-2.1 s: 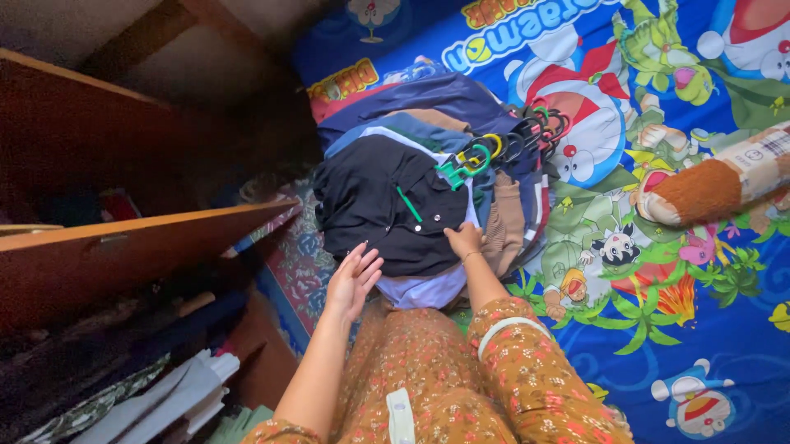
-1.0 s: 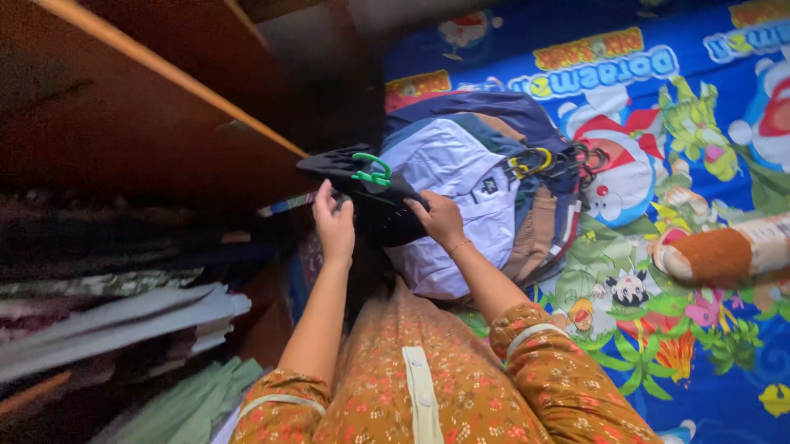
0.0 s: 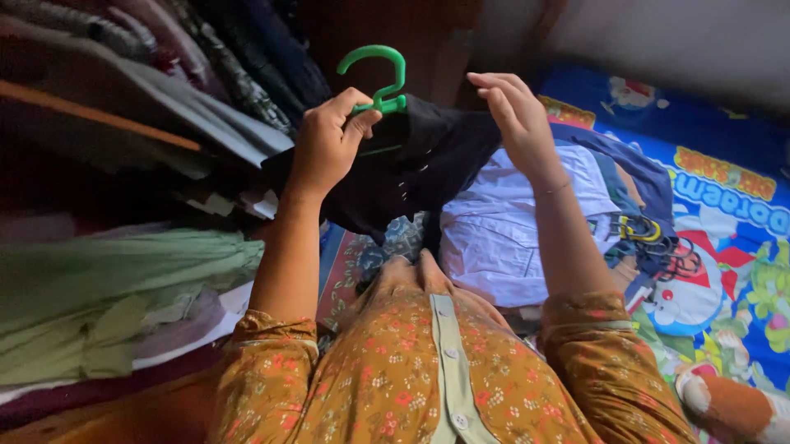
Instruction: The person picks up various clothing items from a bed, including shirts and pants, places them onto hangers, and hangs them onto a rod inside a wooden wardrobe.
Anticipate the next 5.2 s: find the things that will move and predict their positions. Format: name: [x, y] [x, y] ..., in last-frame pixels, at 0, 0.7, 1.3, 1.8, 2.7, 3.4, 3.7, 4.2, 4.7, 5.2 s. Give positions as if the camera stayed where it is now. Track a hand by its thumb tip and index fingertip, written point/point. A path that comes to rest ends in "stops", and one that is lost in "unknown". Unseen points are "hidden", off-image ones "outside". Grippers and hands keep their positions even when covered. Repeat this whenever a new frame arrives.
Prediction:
black buttoned shirt on green hanger: [395, 166] [405, 189] [362, 197] [302, 225] [95, 298] [126, 273] stops
left hand: [382, 111]/[373, 112] [347, 148]/[339, 147] [284, 150]/[274, 154] [198, 169]/[179, 152] outside [101, 282]/[72, 270] [204, 249]/[181, 238] [311, 198]/[303, 183] [472, 175]/[472, 161] [538, 213]/[540, 207]
right hand: [489, 94]/[472, 89] [471, 135]/[454, 159] [445, 149]/[456, 119] [354, 199]/[364, 189] [110, 366]/[105, 356] [210, 315]/[184, 291] [244, 269]/[221, 260] [344, 214]/[326, 181] [490, 200]/[495, 175] [549, 253]/[560, 248]

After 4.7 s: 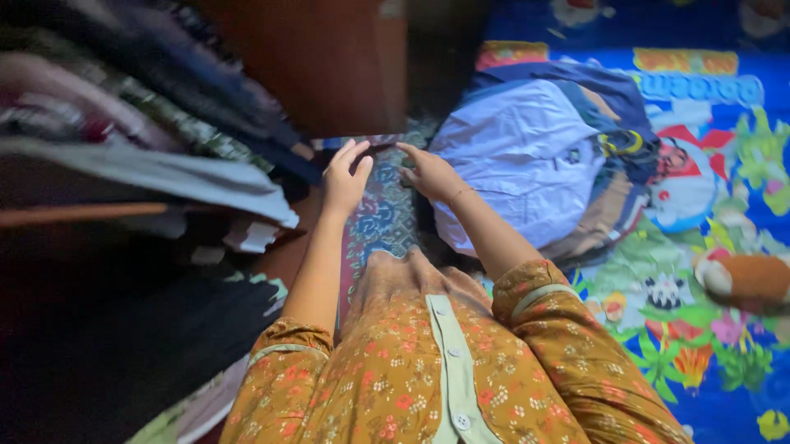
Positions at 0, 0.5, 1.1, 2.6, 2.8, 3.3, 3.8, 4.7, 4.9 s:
white shirt on black hanger: [518, 166] [518, 166] [508, 151] [417, 133] [382, 152] [270, 237] [173, 349] [58, 368] [31, 381]
left hand: [367, 161]/[363, 144] [460, 166]/[463, 157] [502, 166]/[506, 161] [388, 149]/[388, 132] [347, 142]/[345, 131] [252, 180]/[240, 176] [161, 268]/[144, 267] outside outside
right hand: [403, 173]/[400, 144] [497, 193]/[508, 183] [528, 193]/[550, 193] [418, 158]/[415, 154] [389, 137]/[392, 138] [327, 187]/[309, 147] [285, 237]/[282, 222] [51, 353]/[29, 335] [15, 404]/outside

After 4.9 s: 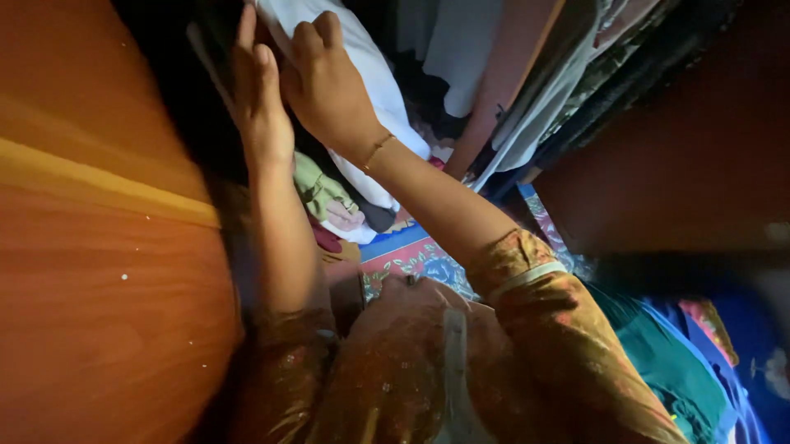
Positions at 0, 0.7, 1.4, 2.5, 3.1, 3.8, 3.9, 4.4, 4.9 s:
white shirt on black hanger: [370, 92] [287, 88] [277, 127] stops
dark green top on yellow hanger: [667, 370] [667, 370] [667, 370] [667, 370] [667, 370] [698, 387] [697, 383] [768, 370] [650, 260]
left hand: [267, 56]/[254, 17] [288, 128]/[259, 101] [408, 188]/[398, 183] [563, 276]/[570, 267] [613, 380]/[617, 372] [613, 373]/[613, 365] [617, 370]/[617, 364] [609, 322]/[612, 316] [546, 246]/[540, 246]
right hand: [287, 73]/[292, 46] [324, 193]/[321, 146] [408, 185]/[412, 153] [573, 294]/[596, 287] [582, 381]/[592, 388] [577, 397]/[584, 412] [579, 391]/[584, 406] [627, 337]/[628, 338] [552, 277]/[559, 278]

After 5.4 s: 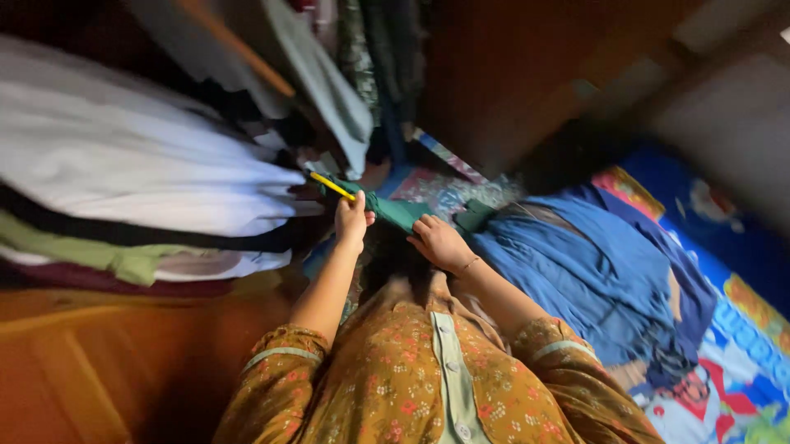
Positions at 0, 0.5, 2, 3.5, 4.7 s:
dark green top on yellow hanger: [389, 212] [274, 183] [143, 147] [142, 146] [127, 170]
left hand: [363, 191]/[364, 198] [220, 157]/[218, 141] [214, 172]/[210, 171] [277, 193]/[255, 173] [253, 187]/[274, 191]
right hand: [410, 241]/[417, 232] [293, 163]/[302, 155] [302, 199]/[284, 176] [289, 142]/[287, 142] [312, 149]/[309, 147]

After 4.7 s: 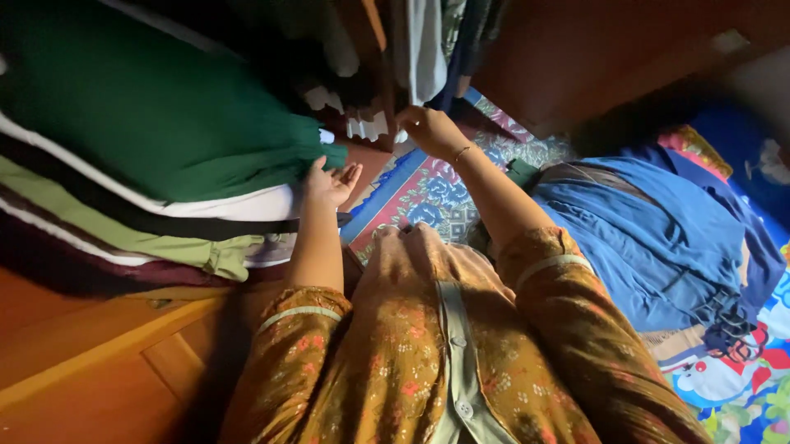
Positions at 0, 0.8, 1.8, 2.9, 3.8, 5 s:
blue garment on black hanger: [642, 241] [642, 241] [642, 241] [756, 230] [462, 203] [186, 159]
left hand: [322, 156]/[340, 160] [517, 182]/[519, 185] [631, 271]/[617, 273] [619, 226]/[615, 220] [453, 194]/[454, 194] [131, 212]/[93, 168]
right hand: [405, 122]/[399, 120] [568, 203]/[564, 198] [624, 328]/[626, 339] [625, 256]/[633, 257] [490, 244]/[498, 237] [200, 217]/[197, 198]

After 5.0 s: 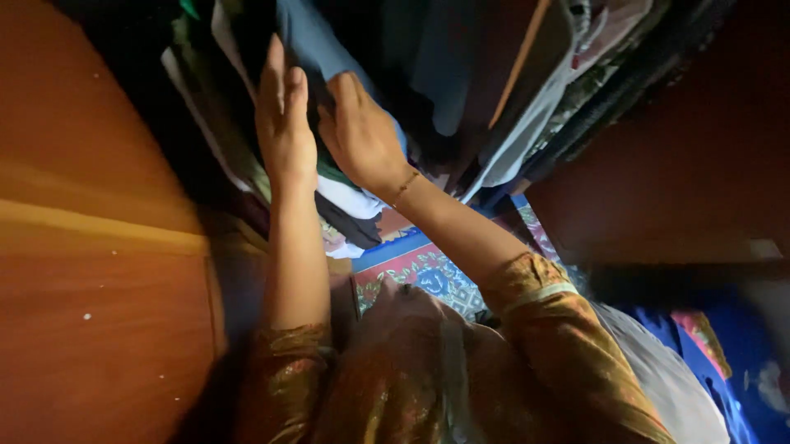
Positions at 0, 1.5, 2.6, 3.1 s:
blue garment on black hanger: [333, 68] [329, 119] [394, 134] [414, 131]
left hand: [296, 74]/[275, 38] [395, 202]/[386, 166] [352, 65]/[336, 32] unknown
right hand: [323, 113]/[334, 93] [433, 223]/[436, 197] [379, 73]/[390, 58] [418, 46]/[419, 40]

